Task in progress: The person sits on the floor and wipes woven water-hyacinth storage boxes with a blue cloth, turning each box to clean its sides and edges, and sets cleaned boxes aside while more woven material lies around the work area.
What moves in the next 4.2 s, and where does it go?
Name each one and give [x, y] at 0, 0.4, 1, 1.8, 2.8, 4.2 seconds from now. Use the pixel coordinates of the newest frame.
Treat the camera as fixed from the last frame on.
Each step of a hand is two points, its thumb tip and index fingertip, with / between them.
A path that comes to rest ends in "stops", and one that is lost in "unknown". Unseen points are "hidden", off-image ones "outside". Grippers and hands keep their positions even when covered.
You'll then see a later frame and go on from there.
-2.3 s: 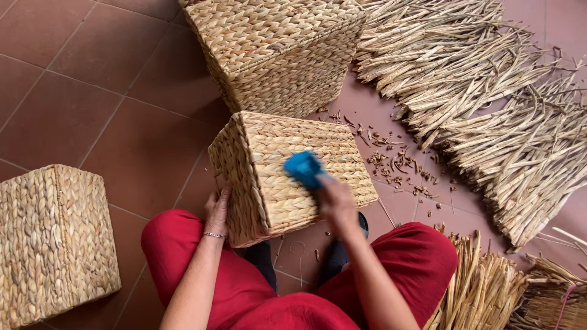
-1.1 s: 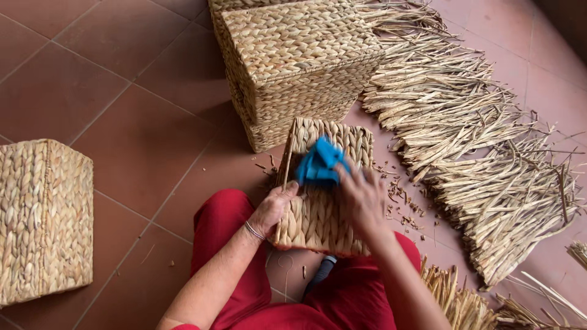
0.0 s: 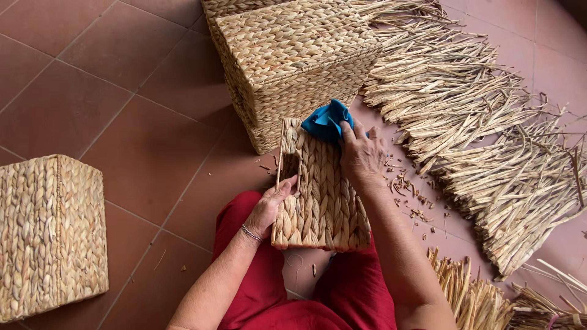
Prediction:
small woven box: [321, 188] [325, 180] [319, 188] [316, 187] [321, 174] [318, 168]
blue cloth: [327, 122] [308, 235] [310, 156] [332, 169] [306, 216] [297, 183]
left hand: [287, 182]/[302, 177] [276, 176]/[308, 173] [280, 178]/[306, 174] [281, 182]/[307, 187] [279, 170]/[299, 171] [279, 165]/[304, 171]
right hand: [346, 142]/[344, 125] [336, 259]/[318, 234] [330, 185]/[324, 162] [347, 201]/[346, 178] [324, 231]/[313, 212] [309, 210]/[302, 189]

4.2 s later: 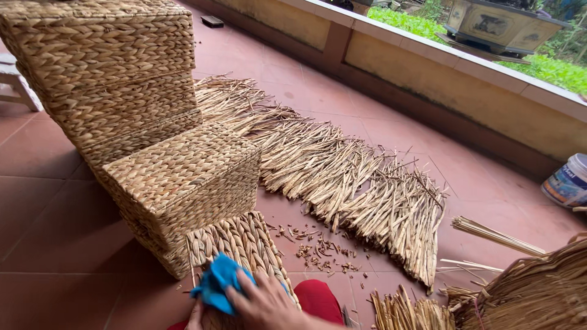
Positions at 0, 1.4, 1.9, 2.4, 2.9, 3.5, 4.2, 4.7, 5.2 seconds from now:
small woven box: [240, 261] [250, 275] [247, 276] [245, 277] [243, 276] [235, 286] [214, 302] [225, 287] [233, 277]
blue cloth: [221, 282] [292, 242] [289, 249] [285, 250] [279, 244] [230, 240] stops
black-handled scissors: [347, 318] hidden hidden hidden hidden hidden outside [355, 320] [302, 302]
left hand: [201, 275]/[228, 271] [196, 291]/[233, 277] [208, 286]/[201, 272] [248, 279]/[243, 278] [244, 268]/[237, 270] [233, 283]/[231, 281] [213, 306]/[214, 301] [225, 288]/[225, 286] [236, 281]/[235, 278]
right hand: [242, 303]/[228, 285] [308, 249]/[303, 244] [302, 257]/[299, 249] [298, 258]/[295, 251] [293, 251]/[292, 245] [270, 255]/[266, 237] outside [347, 323]/[354, 310] [318, 321]/[303, 283]

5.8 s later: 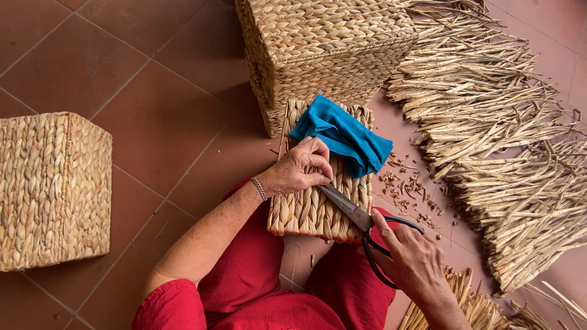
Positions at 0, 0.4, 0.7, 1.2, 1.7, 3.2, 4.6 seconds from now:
small woven box: [323, 172] [321, 172] [321, 176] [317, 177] [319, 175] [337, 174] [355, 204]
blue cloth: [341, 136] [341, 136] [341, 136] [341, 136] [341, 136] [325, 230] [433, 216]
black-handled scissors: [367, 225] [374, 232] [439, 252] hidden hidden hidden hidden
left hand: [328, 184]/[328, 180] [320, 163]/[319, 161] [259, 136]/[252, 115] [284, 175]/[299, 177] [287, 177]/[299, 174] [305, 168]/[318, 154] [315, 193]/[327, 195]
right hand: [370, 251]/[374, 210] [381, 255]/[386, 217] [419, 261]/[435, 251] [366, 298]/[381, 299] [411, 226]/[418, 223] [352, 254]/[338, 223] [422, 226]/[421, 218]

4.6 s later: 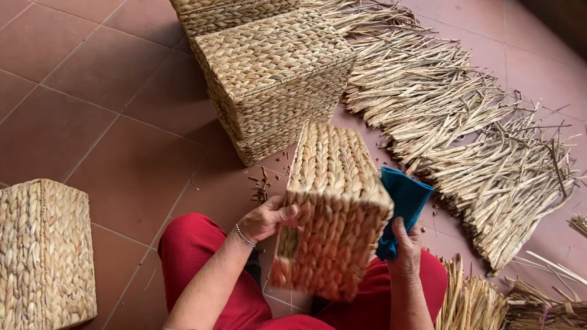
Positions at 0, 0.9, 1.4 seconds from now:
small woven box: [332, 211] [316, 213] [317, 204]
blue cloth: [402, 206] [308, 195] [281, 268]
left hand: [291, 206]/[303, 206] [265, 245]/[266, 258] [261, 243]/[267, 252]
right hand: [397, 219]/[394, 211] [333, 212]/[315, 196] [304, 289]/[285, 264]

